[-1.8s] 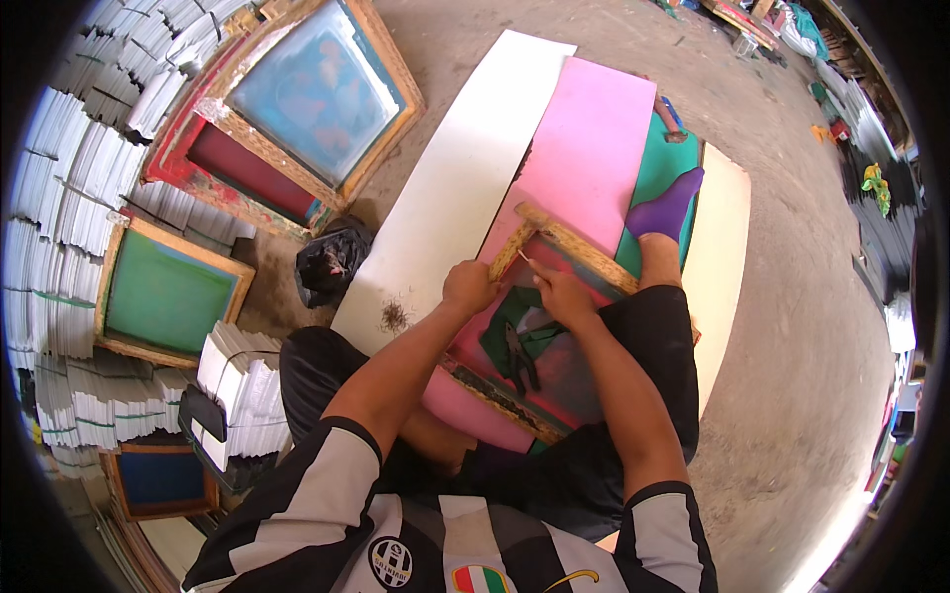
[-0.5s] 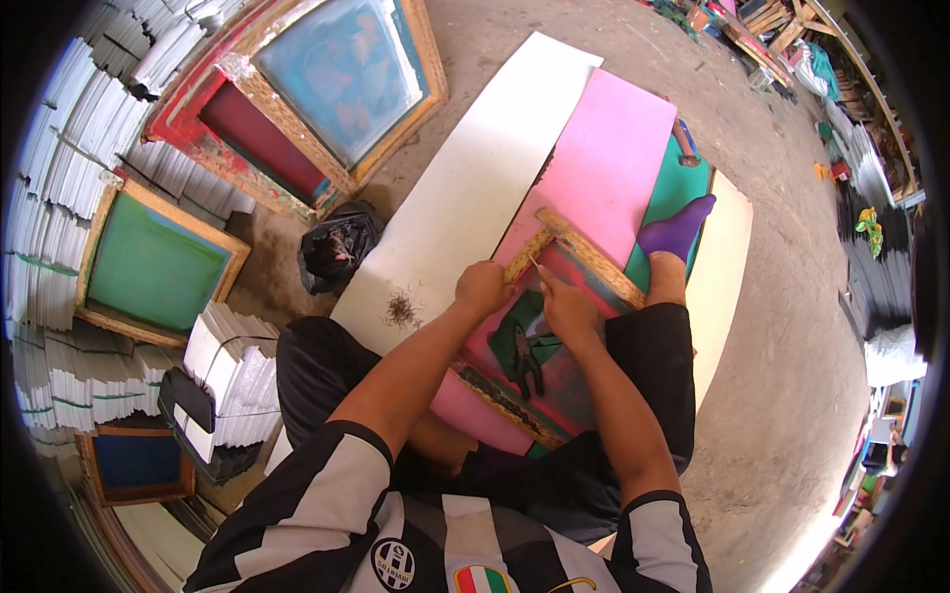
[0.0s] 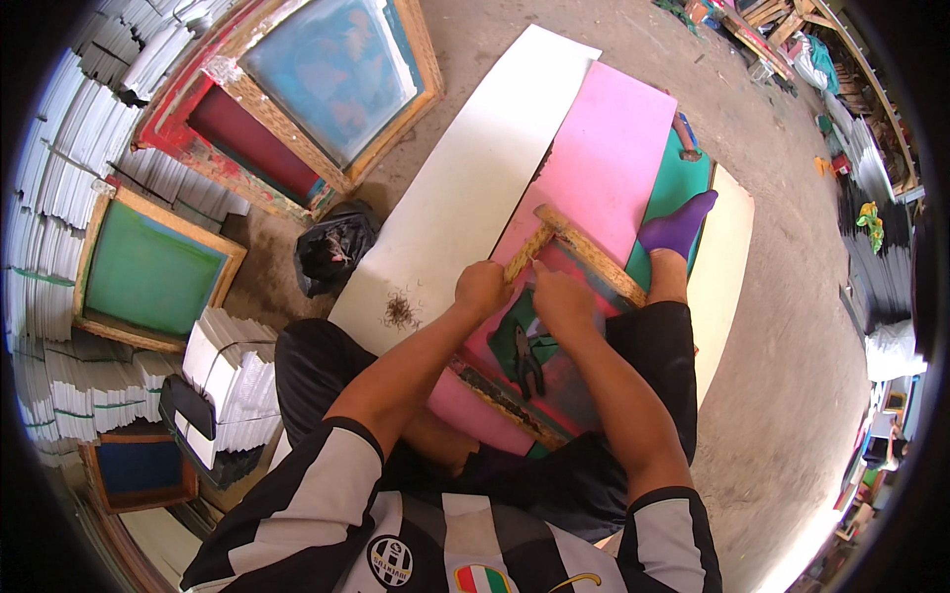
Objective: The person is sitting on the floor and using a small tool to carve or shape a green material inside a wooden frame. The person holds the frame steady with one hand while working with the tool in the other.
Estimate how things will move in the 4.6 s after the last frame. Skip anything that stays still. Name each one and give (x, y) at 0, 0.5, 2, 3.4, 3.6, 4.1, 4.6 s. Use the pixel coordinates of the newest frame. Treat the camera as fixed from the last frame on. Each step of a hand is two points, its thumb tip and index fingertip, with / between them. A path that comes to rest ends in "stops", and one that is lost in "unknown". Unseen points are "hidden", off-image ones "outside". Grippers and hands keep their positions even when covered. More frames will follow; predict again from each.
right hand: (542, 280)/(537, 262) (539, 285)/(538, 267) (542, 289)/(538, 270) (539, 297)/(541, 281) (538, 289)/(537, 270) stops

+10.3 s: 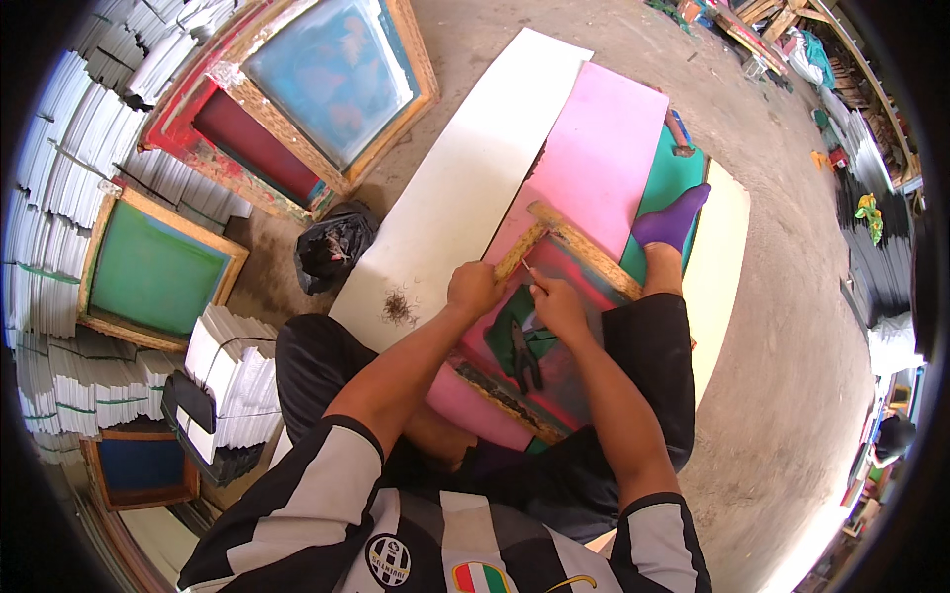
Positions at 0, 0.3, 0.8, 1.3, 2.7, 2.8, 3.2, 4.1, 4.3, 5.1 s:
small screwdriver: (530, 270) (528, 268) (530, 275) (522, 287) (512, 289) (512, 290) (512, 289) (512, 291) (510, 291) (503, 293)
left hand: (503, 284)/(489, 280) (502, 286)/(487, 279) (504, 289)/(488, 282) (469, 332)/(461, 315) (466, 350)/(453, 324) (467, 349)/(453, 323) (469, 348)/(456, 320) (469, 348)/(460, 323) (467, 346)/(457, 321) (459, 346)/(445, 318)
right hand: (532, 287)/(529, 268) (532, 287)/(530, 270) (534, 291)/(534, 272) (520, 307)/(527, 285) (518, 307)/(514, 291) (518, 308)/(514, 292) (519, 309)/(516, 295) (516, 311)/(515, 294) stops

